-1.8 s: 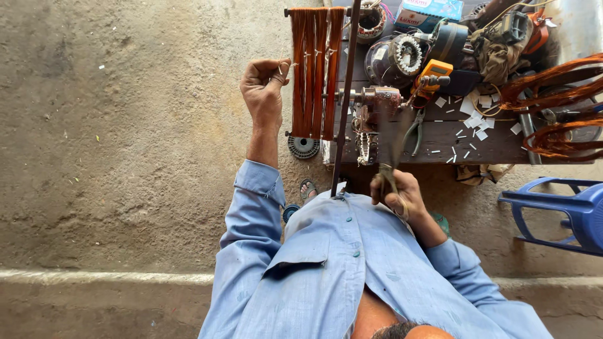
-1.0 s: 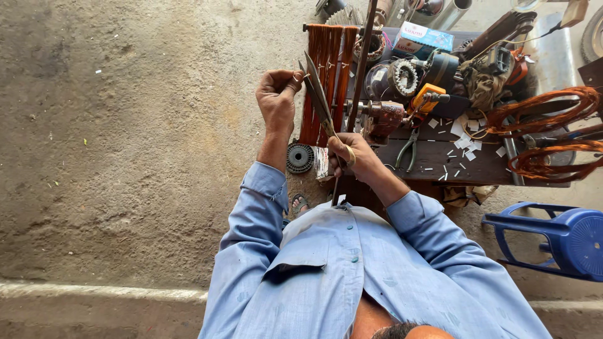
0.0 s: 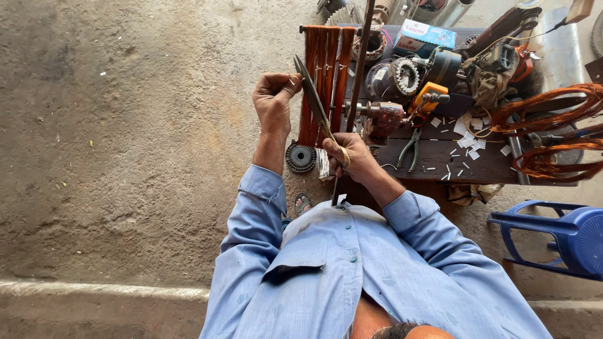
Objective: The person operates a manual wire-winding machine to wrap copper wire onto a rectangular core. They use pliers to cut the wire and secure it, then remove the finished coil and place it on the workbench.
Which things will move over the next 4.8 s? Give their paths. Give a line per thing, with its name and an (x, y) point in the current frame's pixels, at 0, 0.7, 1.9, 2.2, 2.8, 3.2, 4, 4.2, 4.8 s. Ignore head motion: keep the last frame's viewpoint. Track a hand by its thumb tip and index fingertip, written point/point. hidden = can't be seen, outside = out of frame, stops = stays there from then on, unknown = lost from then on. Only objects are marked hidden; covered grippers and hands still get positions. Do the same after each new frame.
large scissors with brass handles: (325, 122) (320, 122) (428, 180) (388, 180) (367, 174) (343, 164) (411, 155) (463, 159) (446, 159)
left hand: (293, 78)/(288, 78) (289, 79)/(285, 78) (318, 169)/(314, 176) (310, 166)/(299, 149) (287, 159)/(294, 158) (268, 154)/(278, 152) (246, 149)/(254, 149) (255, 151)/(262, 153) (342, 201)/(330, 195)
right hand: (327, 141)/(328, 154) (324, 140)/(322, 151) (427, 220)/(412, 198) (391, 214)/(391, 201) (372, 206)/(378, 201) (360, 194)/(363, 193) (389, 183)/(392, 182) (437, 169)/(432, 179) (428, 169)/(437, 177)

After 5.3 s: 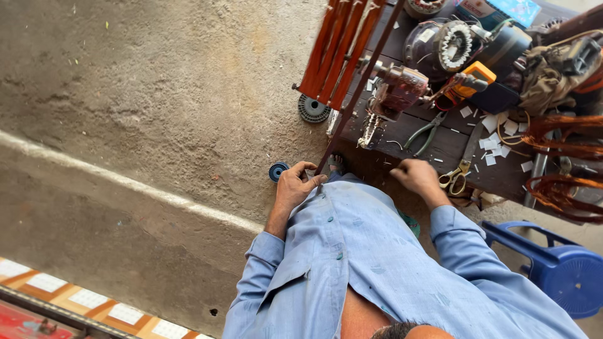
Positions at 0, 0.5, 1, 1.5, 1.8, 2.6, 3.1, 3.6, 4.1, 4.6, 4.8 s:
blue spool of copper wire: (279, 171) (279, 171) (279, 171) (279, 171) (279, 171) (279, 174) (288, 175) (269, 150) (300, 180) (335, 222) (341, 223)
winding frame with copper coils: (341, 49) (333, 64) (305, 102) hidden hidden hidden hidden hidden hidden hidden hidden
left hand: (326, 179)/(315, 169) (271, 196)/(266, 194) (240, 218)/(241, 218) (248, 228)/(245, 230) (253, 222)/(252, 224) (258, 238)/(257, 239) (258, 233)/(256, 235) (275, 222)/(273, 223) (292, 230)/(282, 231) (323, 273)/(320, 245) (339, 276)/(339, 240)
right hand: (392, 171)/(399, 168) (351, 158)/(355, 151) (311, 168)/(320, 153) (281, 214)/(286, 206) (271, 187)/(275, 181) (257, 176)/(252, 168) (264, 174)/(269, 174) (261, 163)/(259, 160) (314, 219)/(314, 216) (369, 272)/(366, 269) (380, 265)/(376, 260)

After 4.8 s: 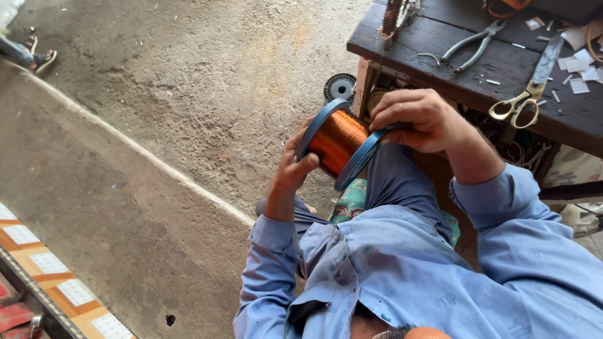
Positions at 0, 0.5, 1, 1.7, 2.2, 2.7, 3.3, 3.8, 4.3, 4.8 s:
blue spool of copper wire: (339, 143) (375, 99) (444, 47) (482, 36) (430, 93) (409, 114) (401, 140) (399, 144) (368, 143) (408, 103)
left hand: (313, 160)/(326, 122) (347, 104)/(363, 83) (423, 40)/(431, 25) (452, 5)/(495, 8) (424, 60)/(442, 67) (395, 83)/(412, 82) (392, 117)/(401, 121) (397, 126)/(393, 131) (332, 116)/(368, 115) (406, 112)/(405, 80)
right hand: (383, 142)/(377, 127) (386, 120)/(371, 112) (405, 163)/(401, 157) (440, 83)/(450, 44) outside (433, 99)/(420, 97) (571, 43)/(567, 54) (528, 80)/(532, 88) (531, 45)/(529, 54) (455, 128)/(460, 131)

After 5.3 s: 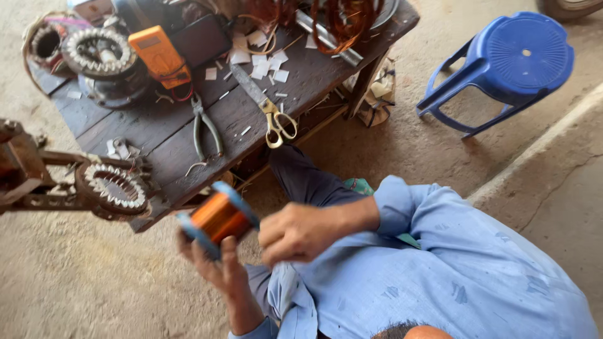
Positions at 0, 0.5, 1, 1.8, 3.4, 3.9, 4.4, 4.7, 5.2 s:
blue spool of copper wire: (218, 218) (232, 195) (229, 131) (215, 127) (225, 135) stops
pliers with dark green handles: (204, 129) (204, 129) (204, 129) hidden (184, 129) (179, 125) stops
left hand: (229, 241)/(197, 223) (198, 227)/(209, 197) (188, 154)/(207, 130) (193, 132)/(201, 138) (174, 109)/(185, 116) (300, 110)/(287, 114) (223, 172)/(220, 176) (191, 168)/(190, 173) (172, 165)/(181, 168)
right hand: (279, 262)/(280, 261) (275, 206)/(268, 202) (286, 132)/(289, 129) (289, 173)/(289, 166) (309, 97)/(308, 97) (378, 88)/(377, 89) (296, 105)/(294, 102) (276, 93)/(274, 88) (203, 98)/(197, 91)

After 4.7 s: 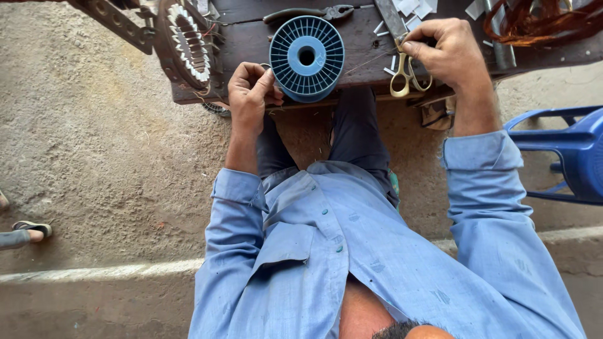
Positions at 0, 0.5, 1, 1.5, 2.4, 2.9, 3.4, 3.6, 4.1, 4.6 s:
blue spool of copper wire: (306, 58) (306, 58) (306, 58) (306, 58) (294, 58) (292, 72) (340, 166) (338, 185) (325, 210) (368, 157)
left hand: (268, 70)/(264, 75) (250, 54)/(256, 63) (267, 61)/(260, 54) (279, 67)/(255, 49) (268, 57)/(249, 40) (259, 49)/(239, 28) (316, 121)/(313, 84) (327, 132)/(329, 104) (357, 169)/(369, 158) (306, 122)/(311, 118)
right hand: (405, 44)/(405, 38) outside (261, 36)/(268, 30) (275, 68)/(270, 54) (282, 107)/(277, 27) (299, 111)/(281, 40) (361, 205)/(339, 150) (360, 222)/(330, 179) (352, 241)/(303, 217) (372, 199)/(367, 142)

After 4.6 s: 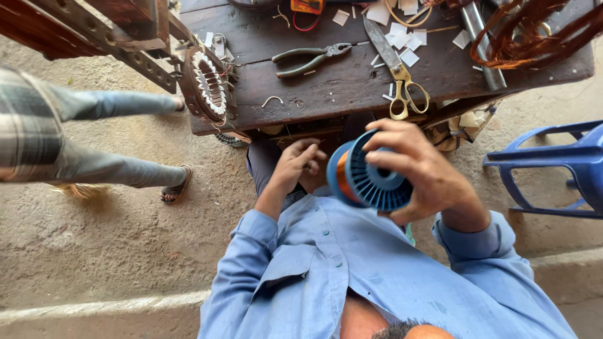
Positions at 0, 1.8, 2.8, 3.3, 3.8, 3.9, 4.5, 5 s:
blue spool of copper wire: (371, 173) hidden outside stops
left hand: (313, 146)/(318, 143) (263, 166)/(265, 165) (167, 53)/(161, 44) (171, 63)/(173, 59) (172, 67)/(174, 63) (180, 71)/(182, 66) (158, 75)/(162, 72) (98, 117)/(93, 113)
right hand: (379, 213)/(368, 158) (200, 4)/outside (314, 165)/(313, 157) (317, 161)/(315, 152) (322, 161)/(321, 151) (321, 160)/(320, 150) (323, 158)/(322, 150) (317, 145)/(316, 136)

